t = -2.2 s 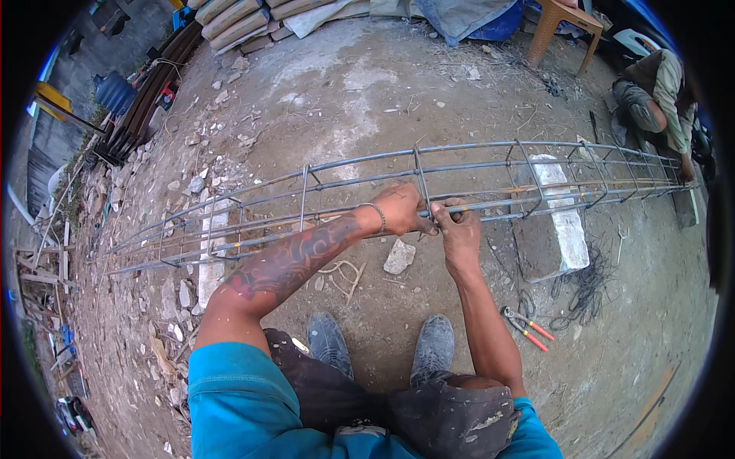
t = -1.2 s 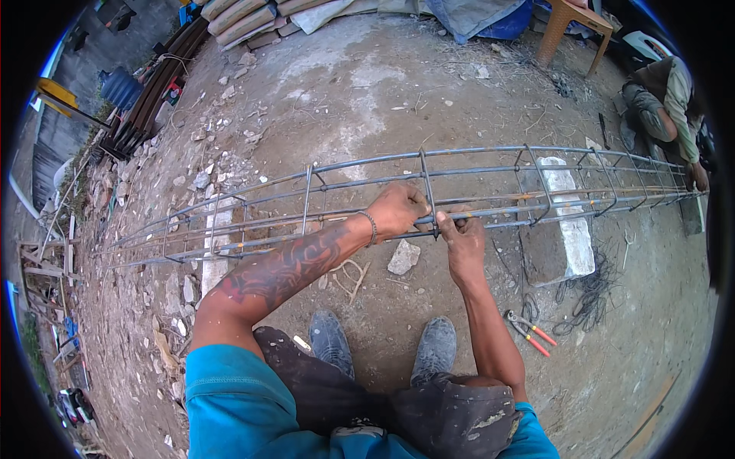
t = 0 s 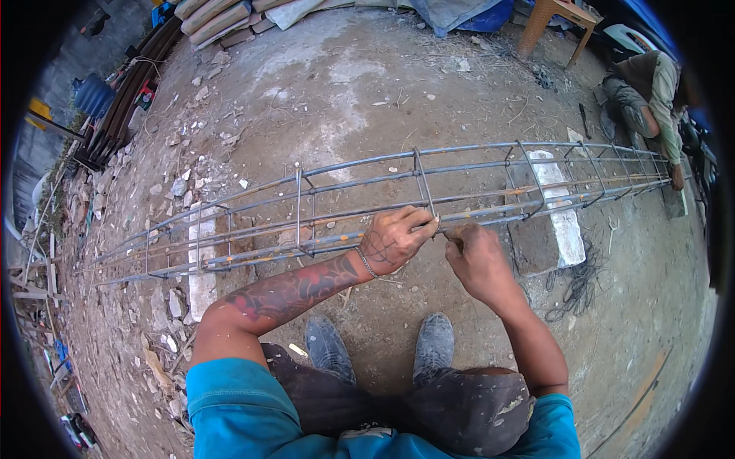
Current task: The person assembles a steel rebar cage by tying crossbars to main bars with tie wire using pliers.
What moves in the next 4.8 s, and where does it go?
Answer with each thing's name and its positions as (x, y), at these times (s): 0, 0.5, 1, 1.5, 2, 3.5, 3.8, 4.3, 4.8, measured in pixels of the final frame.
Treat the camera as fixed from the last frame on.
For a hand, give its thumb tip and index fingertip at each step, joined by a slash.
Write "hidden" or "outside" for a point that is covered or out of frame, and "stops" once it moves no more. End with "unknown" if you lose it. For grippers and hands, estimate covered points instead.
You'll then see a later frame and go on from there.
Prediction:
pliers with red and yellow handles: (524, 323) (524, 323) (524, 323) (524, 323) (524, 323) (500, 308) (499, 280) (493, 278) (494, 276)
short piece of tie wire: (440, 232) (439, 209) (439, 225) (439, 227) (435, 228) (448, 225) (458, 223) stops
left hand: (423, 232)/(436, 221) (439, 221)/(434, 218) (439, 214)/(428, 218) (429, 235)/(432, 225) (440, 203)/(424, 220) (451, 208)/(443, 227) (460, 210)/(450, 226) (464, 209)/(447, 228) (468, 209)/(454, 226)
right hand: (455, 243)/(458, 242) (442, 207)/(452, 196) (448, 222)/(434, 233) (449, 218)/(445, 229) (441, 227)/(458, 241) (505, 331)/(500, 320) (495, 306)/(500, 297) (491, 303)/(494, 297) (492, 298)/(499, 294)

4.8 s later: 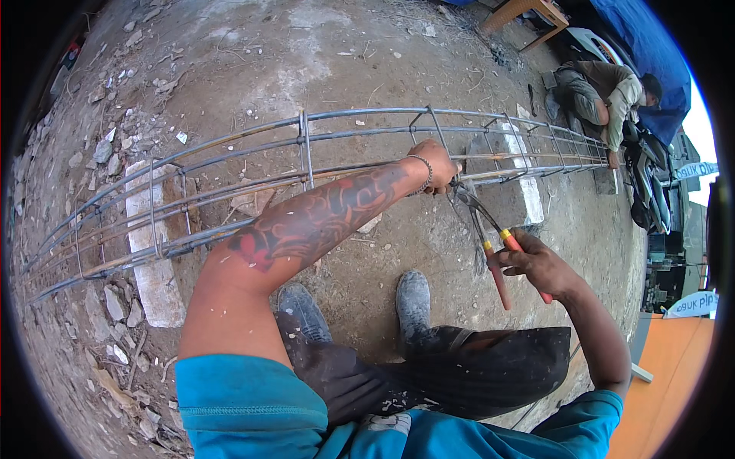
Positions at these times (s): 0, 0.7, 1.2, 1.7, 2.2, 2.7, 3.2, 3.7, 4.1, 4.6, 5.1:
pliers with red and yellow handles: (491, 233) (489, 235) (498, 228) (511, 228) (515, 224) (503, 221) (493, 241) (462, 255) (475, 253) stops
left hand: (461, 170)/(446, 185) (461, 170)/(444, 184) (459, 170)/(442, 185) (506, 230)/(508, 206) (513, 227)/(506, 214) (503, 216)/(493, 212) (490, 234)/(490, 226) (468, 252)/(469, 247) (480, 250)/(485, 244) stops
right hand: (503, 254)/(500, 250) (504, 269)/(501, 258) (512, 247)/(514, 234) (520, 252)/(533, 220) (537, 240)/(541, 237) (506, 223)/(512, 215) (510, 268)/(500, 262) (452, 283)/(444, 284) (480, 285)/(465, 271) stops

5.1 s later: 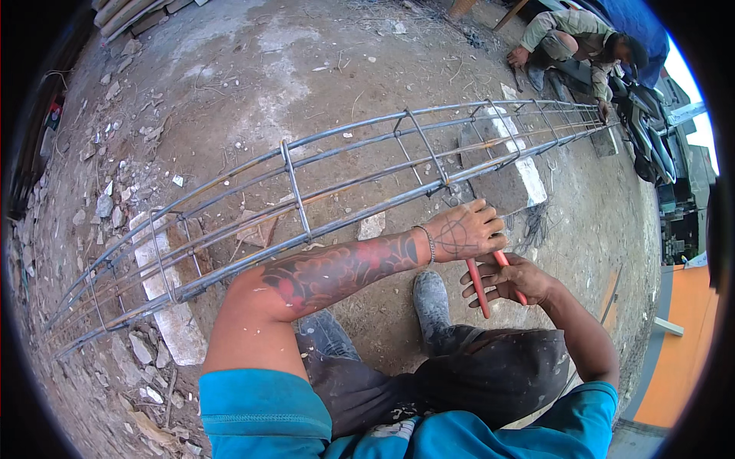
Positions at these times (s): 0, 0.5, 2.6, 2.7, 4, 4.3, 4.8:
pliers with red and yellow handles: (479, 246) (477, 248) (507, 218) (506, 218) (446, 226) (432, 233) (438, 246)
short piece of tie wire: (447, 185) (449, 184) (455, 184) (456, 182) (420, 194) (415, 193) (428, 190)
left hand: (485, 242)/(492, 237) (479, 246)/(484, 239) (501, 258)/(509, 248) (497, 256)/(503, 246) (424, 180)/(415, 190) (424, 181)/(411, 184) (427, 198)/(414, 192)
right hand: (494, 279)/(472, 263) (478, 282)/(470, 281) (520, 248)/(526, 232) (525, 241)/(531, 224) (441, 250)/(448, 236) (434, 252)/(439, 240) (448, 266)/(449, 251)

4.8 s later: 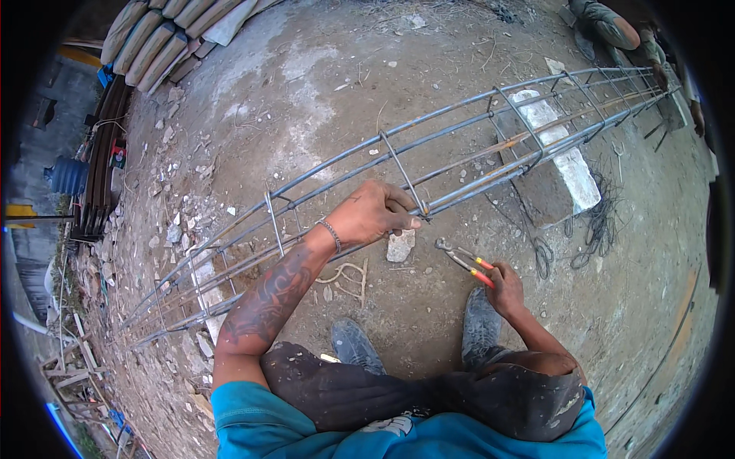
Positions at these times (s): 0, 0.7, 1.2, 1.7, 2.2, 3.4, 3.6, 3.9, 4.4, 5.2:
pliers with red and yellow handles: (472, 264) (431, 276) stops
left hand: (419, 225)/(412, 217) (418, 221)/(405, 209) (419, 221)/(415, 206) (414, 222)/(411, 207) (414, 193)/(396, 205) (420, 198)/(401, 208) (418, 200)/(400, 211) stops
right hand: (489, 283)/(489, 268) (431, 227)/(435, 217) (436, 223)/(439, 215) (434, 221)/(443, 214) (428, 222)/(433, 226) (445, 216)/(422, 222) (438, 218)/(425, 226) (438, 227)/(441, 222) (433, 235)/(440, 236) (441, 237)/(440, 237)

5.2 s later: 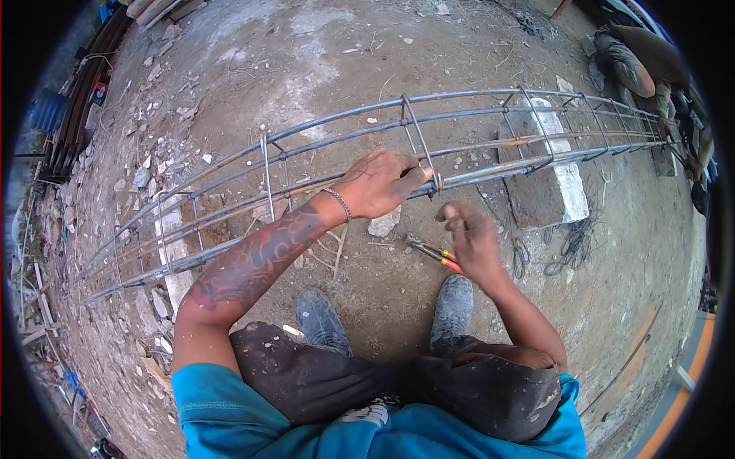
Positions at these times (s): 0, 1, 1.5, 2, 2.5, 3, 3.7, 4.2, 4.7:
pliers with red and yellow handles: (440, 255) (455, 258) (491, 263) (441, 253) (445, 256) (442, 264) (463, 249) (450, 259) (456, 241)
left hand: (427, 172)/(398, 180) (421, 247)/(416, 241) (467, 292)/(459, 252) (468, 255)/(438, 250) (480, 251)/(444, 264) (468, 250)/(441, 272) (482, 229)/(468, 244) (479, 212)/(470, 243) (462, 200)/(458, 236)
right hand: (440, 216)/(437, 216) (457, 261)/(461, 257) (509, 282)/(514, 301) (463, 267)/(464, 286) (456, 266)/(457, 283) (436, 299)/(426, 294) (453, 271)/(462, 276) (450, 298)/(452, 299) (451, 263)/(456, 249)

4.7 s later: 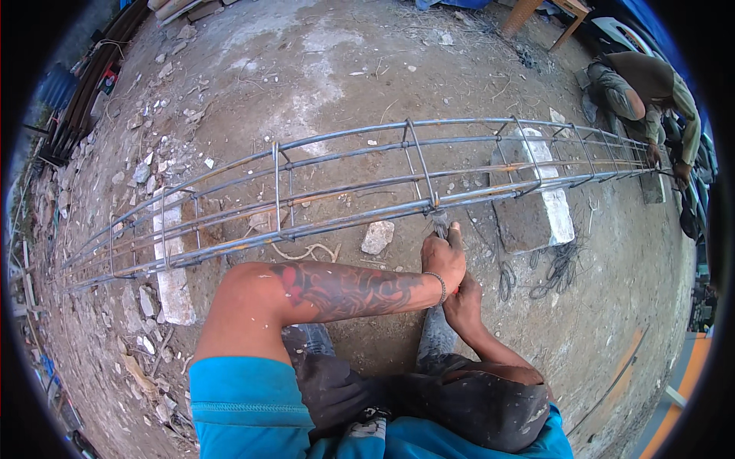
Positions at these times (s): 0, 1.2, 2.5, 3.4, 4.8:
pliers with red and yellow handles: (448, 258) (463, 260) (466, 258) (455, 275) (451, 254)
left hand: (454, 223)/(448, 257) (476, 241)/(471, 264) (478, 236)/(475, 252) (429, 198)/(417, 208) (436, 191)/(412, 217)
right hand: (440, 283)/(446, 269) (453, 291)/(472, 280) (466, 289)/(485, 277) (443, 277)/(452, 260) (443, 256)/(449, 245)

